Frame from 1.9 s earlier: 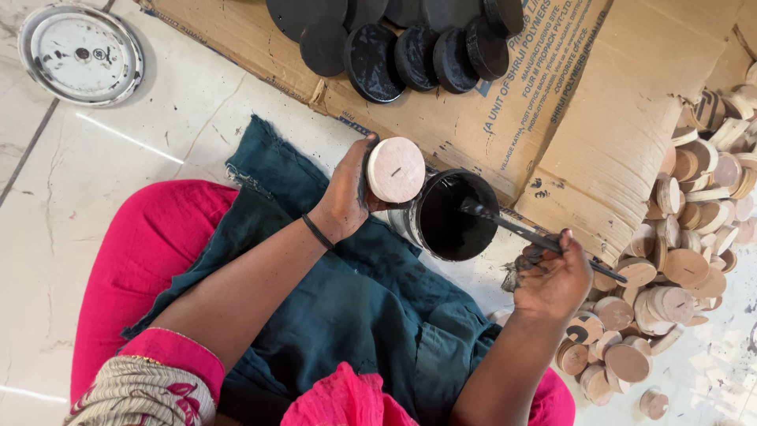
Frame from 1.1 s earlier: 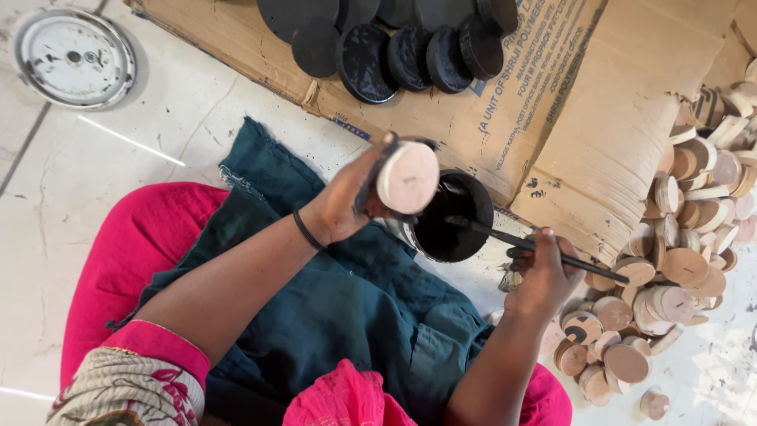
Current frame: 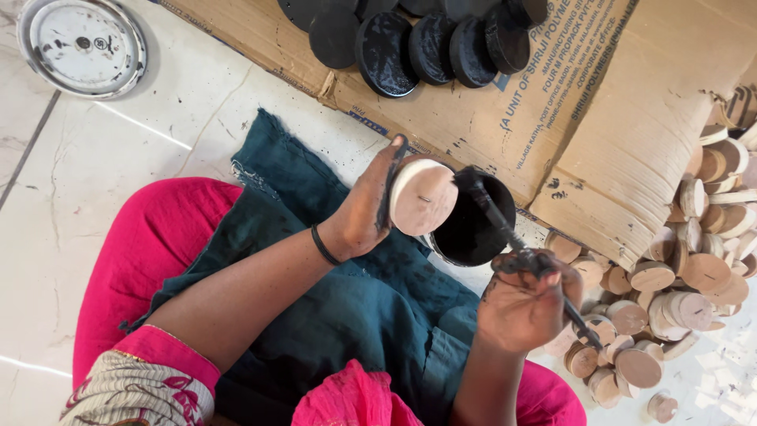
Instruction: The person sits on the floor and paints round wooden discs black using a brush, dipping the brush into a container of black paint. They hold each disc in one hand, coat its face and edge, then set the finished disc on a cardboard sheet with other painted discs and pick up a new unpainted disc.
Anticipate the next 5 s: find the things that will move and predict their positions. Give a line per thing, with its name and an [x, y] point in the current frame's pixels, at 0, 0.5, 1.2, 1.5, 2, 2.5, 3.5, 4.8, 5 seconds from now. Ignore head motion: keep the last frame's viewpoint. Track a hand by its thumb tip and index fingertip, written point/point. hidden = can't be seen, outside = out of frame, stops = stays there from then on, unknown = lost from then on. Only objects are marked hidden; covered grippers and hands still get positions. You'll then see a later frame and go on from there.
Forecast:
round wooden disc: [422, 196] [422, 184] [424, 191] [424, 188] [430, 203] [429, 200] [428, 201] [425, 193] [420, 177]
black paintbrush: [526, 257] [487, 269] [490, 269] [492, 274] [499, 274] [513, 294] [545, 288] [531, 271] [530, 279]
left hand: [392, 142]/[434, 157] [400, 137]/[435, 152] [407, 145]/[439, 160] [404, 144]/[436, 158] [420, 154]/[451, 173] [416, 152]/[444, 171] [418, 154]/[442, 167] [410, 143]/[432, 157] [395, 132]/[420, 146]
right hand: [566, 284]/[558, 268] [499, 284]/[501, 265] [502, 280]/[502, 260] [500, 286]/[501, 268] [507, 289]/[512, 270] [506, 300]/[516, 286] [551, 294]/[554, 283] [539, 278]/[540, 274] [540, 295]/[540, 286]

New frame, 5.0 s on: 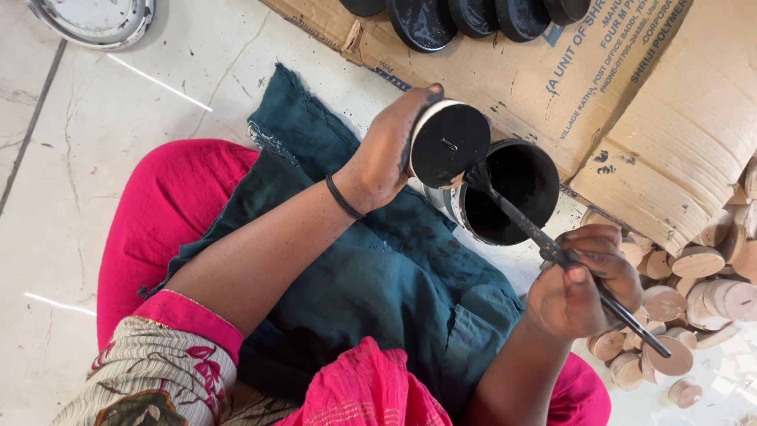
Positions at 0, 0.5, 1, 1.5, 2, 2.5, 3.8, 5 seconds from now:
round wooden disc: [450, 144] [449, 142] [452, 151] [455, 160] [460, 174] [457, 169] [457, 172] [469, 171]
black paintbrush: [565, 260] [552, 260] [574, 264] [594, 257] [576, 257] [572, 267] [550, 269] [576, 263]
left hand: [425, 92]/[452, 109] [426, 87]/[452, 103] [433, 98]/[454, 111] [440, 106]/[463, 121] [457, 119]/[478, 138] [447, 117]/[469, 136] [456, 122]/[476, 145] [457, 119]/[488, 121]
right hand: [576, 278]/[575, 268] [560, 269]/[560, 256] [575, 269]/[580, 256] [600, 263]/[603, 256] [587, 266]/[590, 253] [571, 270]/[577, 259] [557, 269]/[563, 256] [591, 276]/[598, 261]

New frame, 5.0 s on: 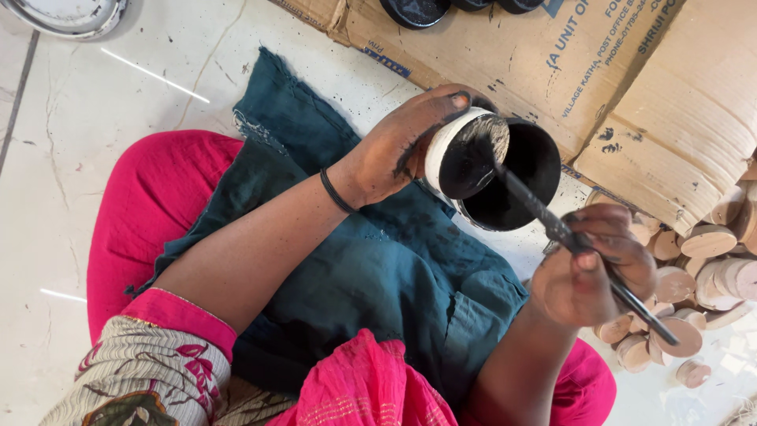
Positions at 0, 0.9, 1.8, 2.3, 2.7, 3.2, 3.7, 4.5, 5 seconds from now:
round wooden disc: [467, 154] [473, 152] [473, 154] [485, 201] [461, 119] [458, 103] [467, 112] [474, 121] [474, 121]
black paintbrush: [580, 246] [588, 253] [552, 219] [580, 218] [580, 242] [537, 249] [555, 262] [564, 237] [566, 242]
left hand: [452, 100]/[486, 101] [459, 104]/[490, 83] [452, 162]/[447, 76] [458, 249]/[504, 144] [451, 158]/[475, 68] [458, 138]/[470, 53] [446, 148]/[486, 56] [432, 134]/[498, 84] [436, 137]/[492, 84]
right hand: [596, 259]/[603, 243] [616, 270]/[612, 261] [552, 267]/[567, 235] [585, 274]/[597, 243] [597, 268]/[598, 241] [543, 253]/[549, 241] [566, 263]/[568, 250] [578, 249]/[583, 232] [581, 254]/[585, 242]

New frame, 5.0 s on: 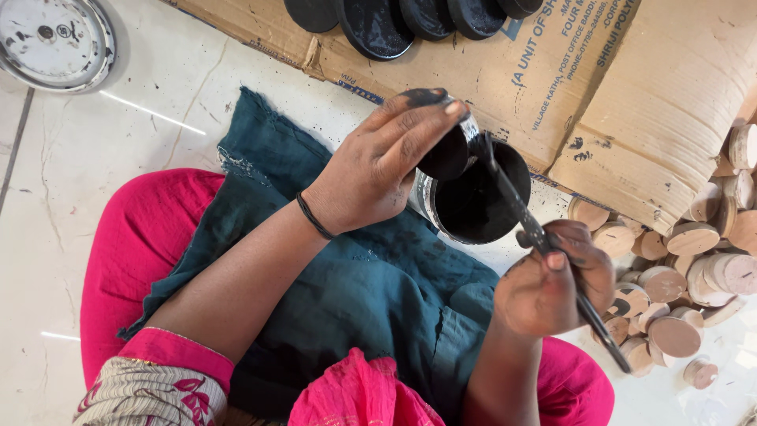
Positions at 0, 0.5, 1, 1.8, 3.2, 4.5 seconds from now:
round wooden disc: [447, 141] [442, 136] [430, 114] [439, 128] [431, 103] [436, 116]
black paintbrush: [548, 250] [529, 237] [511, 239] [536, 239] [504, 234] [519, 238]
left hand: [414, 157]/[457, 106] [433, 170]/[444, 82] [440, 161]/[420, 66] [433, 170]/[452, 91] [433, 154]/[408, 56] [427, 164]/[428, 70]
right hand: [562, 260]/[566, 248] [538, 253]/[544, 240] [513, 250]/[522, 242] [535, 253]/[545, 235] [502, 243]/[516, 228] [515, 245]/[525, 233]

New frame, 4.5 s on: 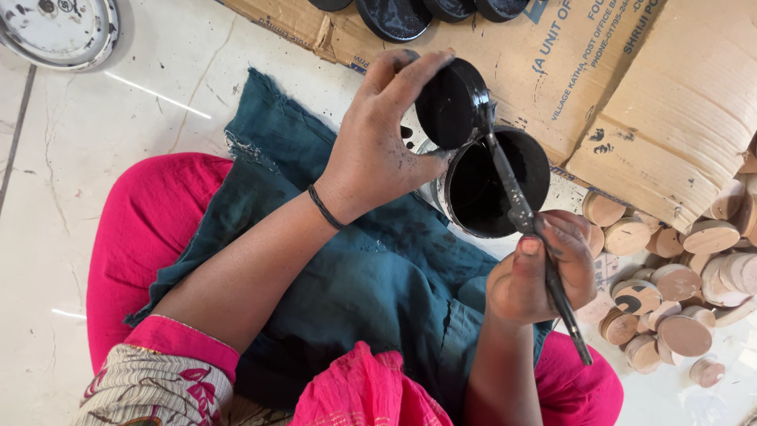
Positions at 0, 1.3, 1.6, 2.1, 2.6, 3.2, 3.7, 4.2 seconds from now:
black paintbrush: [533, 232] [528, 233] [522, 233] [551, 234] [556, 238] [526, 235] [556, 232] [547, 252]
left hand: [440, 154]/[446, 53] [449, 150]/[433, 49] [448, 151]/[428, 47] [447, 156]/[437, 58] [444, 148]/[429, 50] [446, 155]/[426, 44] [450, 162]/[441, 61] [449, 156]/[432, 59]
right hand: [530, 239]/[540, 227] [523, 240]/[536, 226] [518, 238]/[531, 224] [555, 247]/[564, 237] [552, 248]/[561, 237] [525, 243]/[538, 229] [558, 251]/[573, 236] [546, 254]/[558, 248]

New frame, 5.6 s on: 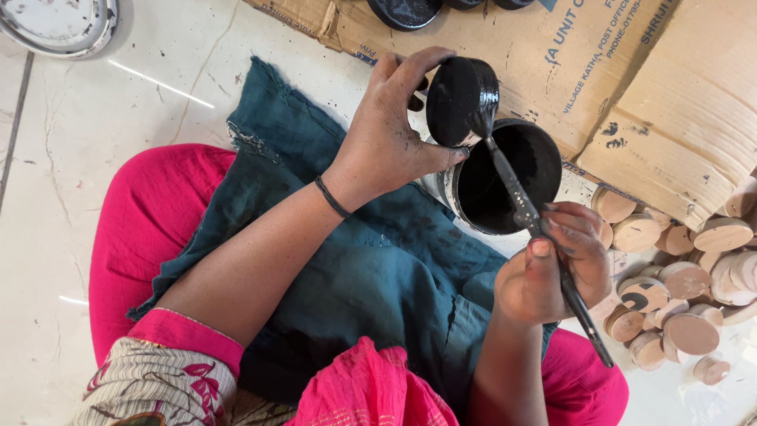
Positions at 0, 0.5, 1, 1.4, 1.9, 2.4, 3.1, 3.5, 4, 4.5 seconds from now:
round wooden disc: [461, 102] [456, 97] [460, 95] [464, 98] [462, 96] [473, 101] [472, 103] [474, 105] [475, 113] [465, 103]
black paintbrush: [543, 237] [537, 224] [542, 224] [536, 223] [532, 217] [561, 218] [558, 228] [588, 225] [584, 222] [561, 219]
left hand: [456, 153]/[448, 54] [456, 149]/[438, 57] [455, 146]/[452, 48] [455, 153]/[452, 45] [448, 151]/[452, 42] [452, 158]/[474, 46] [444, 154]/[479, 57] [449, 157]/[476, 52] [452, 163]/[471, 65] [449, 154]/[457, 53]
right hand: [538, 242]/[550, 230] [531, 229]/[547, 212] [534, 233]/[548, 218] [530, 232]/[543, 220] [521, 231]/[536, 217] [561, 236]/[572, 217] [558, 237]/[561, 222] [600, 254]/[593, 237] [601, 242]/[591, 229] [577, 239]/[586, 228]

